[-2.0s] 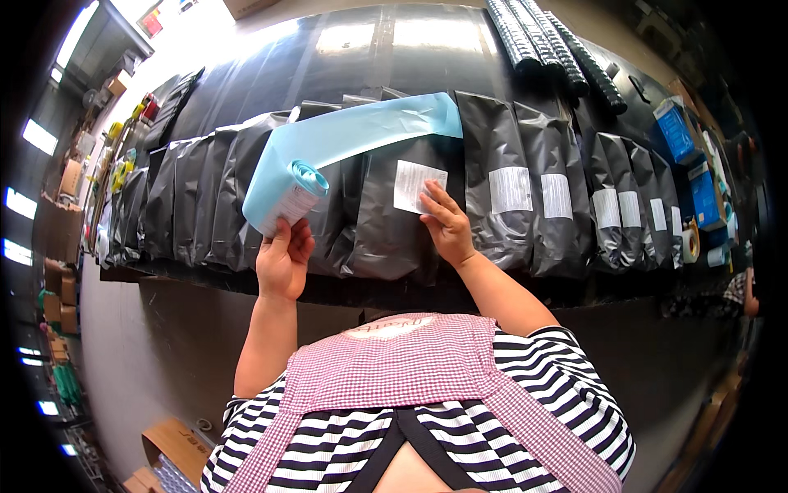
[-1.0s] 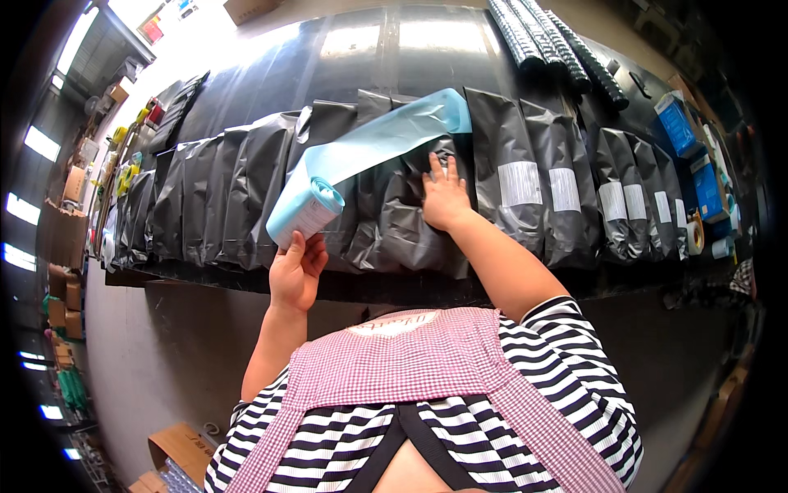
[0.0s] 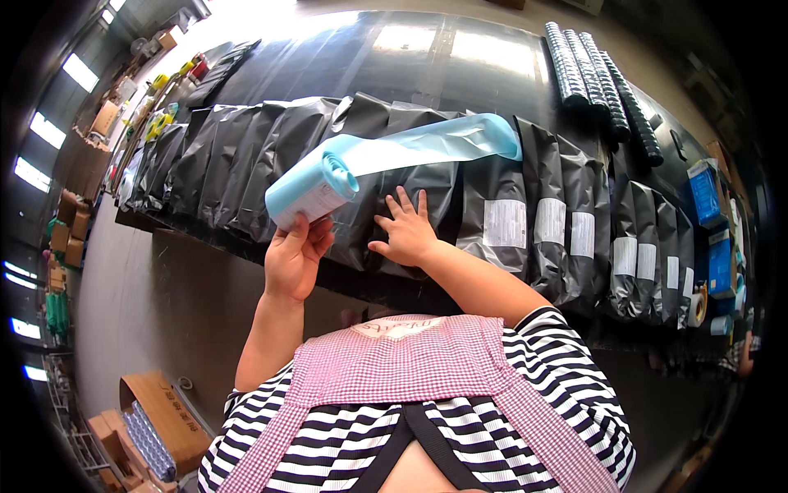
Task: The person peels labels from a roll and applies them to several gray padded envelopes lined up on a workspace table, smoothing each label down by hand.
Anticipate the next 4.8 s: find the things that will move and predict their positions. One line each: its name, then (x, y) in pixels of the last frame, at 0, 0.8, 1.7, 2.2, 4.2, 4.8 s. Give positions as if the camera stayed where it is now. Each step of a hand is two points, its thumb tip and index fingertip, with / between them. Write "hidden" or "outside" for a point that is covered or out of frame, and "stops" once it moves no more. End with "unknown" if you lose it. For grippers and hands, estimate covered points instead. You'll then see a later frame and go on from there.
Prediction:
label roll with blue backing: (313, 191) (390, 219) (373, 196) (272, 128) (274, 208) (287, 203)
white printed label: hidden hidden (418, 147) (426, 199) (379, 184) (379, 184)
white printed label: hidden hidden hidden hidden (241, 194) (332, 125)
left hand: (298, 217)/(308, 206) (369, 223)/(383, 212) (362, 214)/(364, 207) (261, 144)/(267, 138) (275, 234)/(282, 218) (276, 224)/(281, 213)
right hand: (378, 248)/(380, 216) (417, 246)/(395, 218) (453, 137)/(443, 145) (432, 225)/(428, 208) (279, 230)/(273, 203) (365, 125)/(364, 128)

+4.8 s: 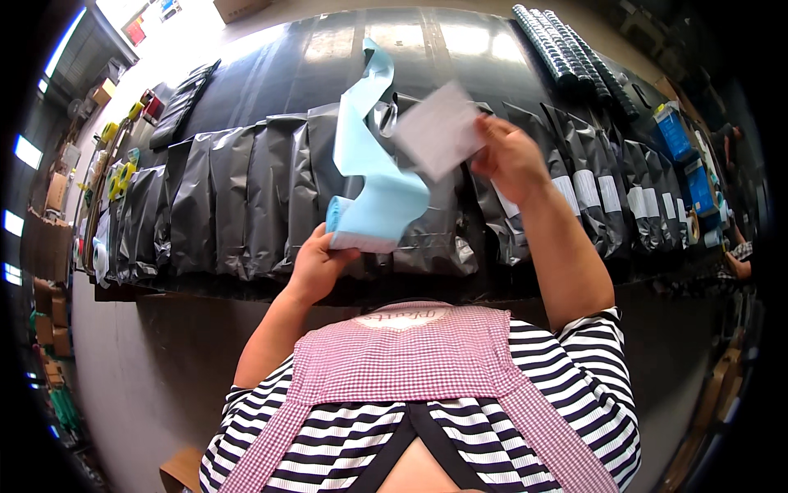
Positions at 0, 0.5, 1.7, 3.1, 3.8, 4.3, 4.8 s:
label roll with blue backing: (362, 227) (338, 202) (317, 220) (305, 198) (303, 202) (304, 197) (306, 219)
gray padded envelope: (433, 210) (433, 210) (483, 170) stops
gray padded envelope: (330, 173) (330, 173) (330, 173) (330, 173) (330, 173) (401, 182) (427, 171)
white printed label: (440, 129) (444, 180) hidden (490, 172) stops
white printed label: hidden hidden hidden (447, 87) (390, 195) (391, 188) (426, 178)
left hand: (355, 254)/(357, 241) (332, 224)/(334, 219) (311, 240)/(314, 230) (311, 211)/(310, 209) (300, 216)/(300, 211) (302, 213)/(303, 208) (299, 230)/(303, 220)
right hand: (479, 128)/(467, 131) (441, 217)/(437, 198) (482, 192)/(477, 170) (474, 89)/(449, 93) (399, 231)/(388, 211) (372, 220)/(372, 186) (411, 196)/(407, 162)

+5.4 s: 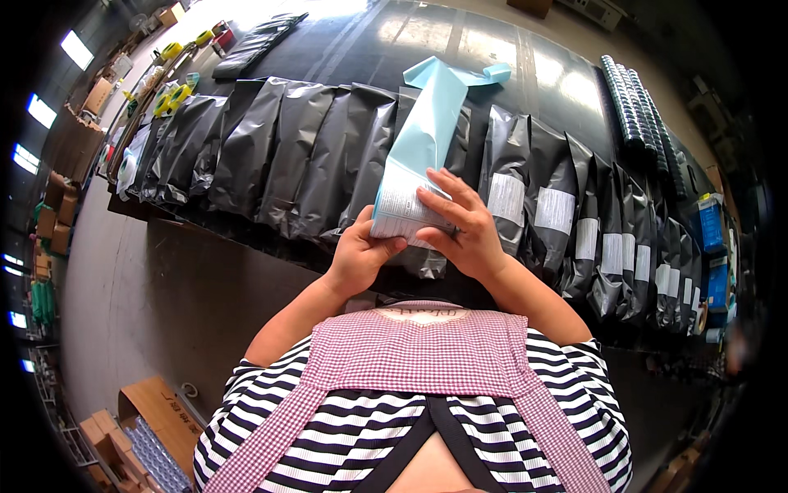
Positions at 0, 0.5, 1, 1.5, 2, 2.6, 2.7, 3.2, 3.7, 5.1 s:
label roll with blue backing: (409, 212) (393, 229) (309, 162) (403, 113) (401, 117) (401, 117) (403, 117) (388, 129) (377, 177) (354, 180)
gray padded envelope: (448, 154) (448, 154) (448, 154) (448, 154) (448, 154) (448, 154) (448, 154) (446, 175) (455, 166) (455, 166)
white printed label: (406, 197) (382, 223) (523, 108) (465, 159) (446, 160) stops
white printed label: hidden hidden hidden hidden hidden hidden hidden hidden (374, 169) (356, 170)
left hand: (406, 243)/(410, 230) (389, 255)/(392, 239) (311, 177)/(308, 173) (384, 116)/(391, 120) (391, 109)/(395, 117) (390, 112)/(394, 118) (391, 112)/(395, 118) (374, 126)/(383, 128) (347, 167)/(375, 171) (356, 213)/(360, 193)
right hand: (420, 234)/(423, 192) (410, 232)/(408, 218) (526, 119)/(506, 121) (438, 207)/(446, 184) (419, 217)/(425, 192) (418, 225)/(420, 204) (409, 202)/(412, 174) (429, 210)/(438, 180) (394, 207)/(374, 186) (368, 196)/(372, 169)

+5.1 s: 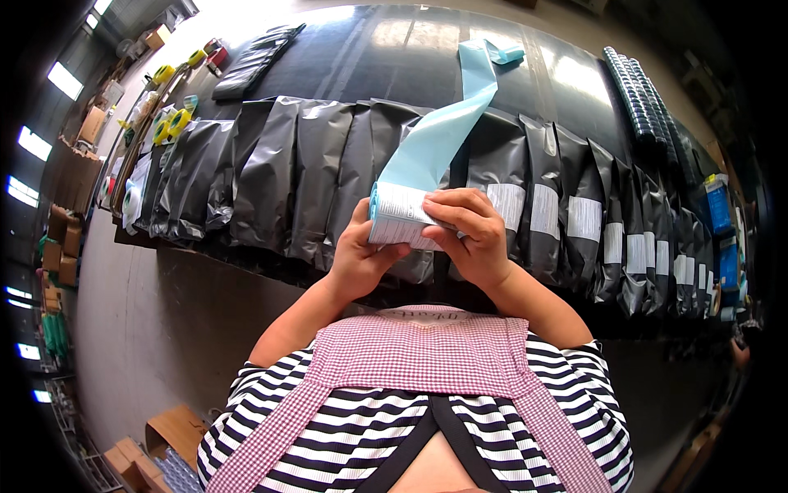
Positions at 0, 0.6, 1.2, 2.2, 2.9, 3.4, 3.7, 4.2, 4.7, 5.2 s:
label roll with blue backing: (405, 217) (362, 185) (431, 121) (404, 120) (374, 131) (371, 131) (371, 126) (347, 163) (346, 201) (328, 205)
gray padded envelope: (394, 142) (394, 142) (394, 142) (394, 142) (394, 142) (394, 142) (404, 190) (443, 183) (431, 172) (431, 172)
white printed label: (404, 205) (505, 94) (465, 162) (419, 226) (410, 191) (409, 196) (412, 188) (426, 187) (444, 185) (444, 185)
white printed label: hidden hidden hidden hidden hidden hidden hidden hidden (346, 195) (329, 195)
left hand: (407, 249)/(409, 228) (353, 196)/(353, 184) (422, 129)/(423, 131) (393, 117)/(396, 121) (357, 127)/(366, 128) (355, 128)/(362, 129) (353, 124)/(361, 125) (325, 154)/(339, 152) (343, 236)/(349, 213) (332, 233)/(335, 217)
right hand: (424, 235)/(427, 207) (532, 88)/(510, 97) (490, 178)/(469, 168) (464, 215)/(430, 218) (414, 226)/(412, 197) (422, 238)/(413, 226) (383, 217)/(385, 187) (439, 199)/(438, 181) (358, 230)/(351, 186) (344, 228)/(338, 197)

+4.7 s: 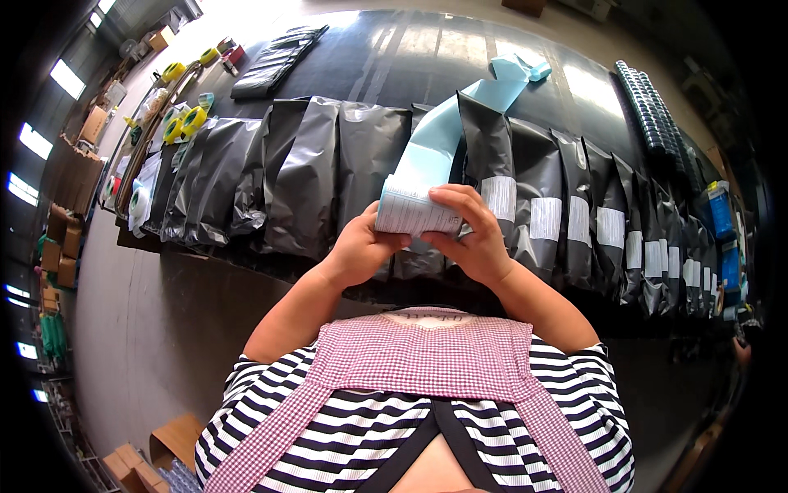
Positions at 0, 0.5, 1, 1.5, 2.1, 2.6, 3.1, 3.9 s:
label roll with blue backing: (416, 210) (402, 213) (398, 214) (345, 175) (346, 181) (339, 181) (338, 193) (413, 235)
gray padded envelope: (422, 253) (422, 253) (422, 253) (422, 253) (422, 253) (422, 253) (442, 189) hidden
white printed label: (416, 203) (402, 203) (413, 194) (444, 190) (440, 206) (428, 203) (445, 193) hidden
left hand: (408, 246)/(412, 222) (402, 242)/(406, 225) (391, 241)/(393, 221) (334, 185)/(339, 181) (333, 192)/(337, 186) (326, 195)/(329, 184) (327, 207)/(333, 197) (412, 270)/(413, 248)
right hand: (429, 239)/(432, 195) (420, 237)/(420, 205) (437, 184)/(432, 190) (450, 213)/(449, 193) (445, 232)/(441, 211) (428, 209)/(429, 183) (430, 213)/(432, 188) (426, 254)/(426, 226)

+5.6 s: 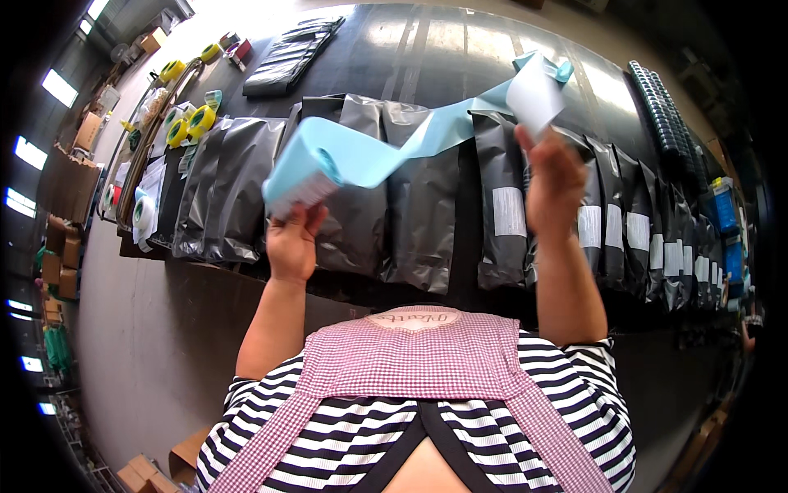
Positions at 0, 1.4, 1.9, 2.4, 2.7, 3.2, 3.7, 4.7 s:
label roll with blue backing: (303, 182) (273, 173) (333, 206) (344, 207) (340, 209) (324, 186) (265, 143) (261, 167)
gray padded envelope: (422, 197) (421, 200) (439, 187) stops
gray padded envelope: (352, 210) (352, 210) (352, 210) (352, 210) (352, 210) (352, 210) (352, 210) (360, 193)
white printed label: (534, 99) (418, 191) (453, 193) stops
white printed label: hidden hidden (333, 205) (338, 200) (336, 199) (396, 98) (380, 175) (379, 173)
left hand: (298, 209)/(299, 193) (264, 201)/(267, 175) (310, 205)/(323, 193) (348, 238)/(350, 219) (346, 239)/(349, 222) (312, 201)/(314, 194) (258, 158)/(260, 152) (247, 186)/(255, 178)
right hand: (522, 150)/(518, 124) (399, 219)/(400, 180) (376, 239)/(354, 228) (358, 232)/(351, 196) (356, 231)/(351, 205) (435, 89)/(424, 100) (385, 203)/(384, 185) (365, 205)/(368, 171)

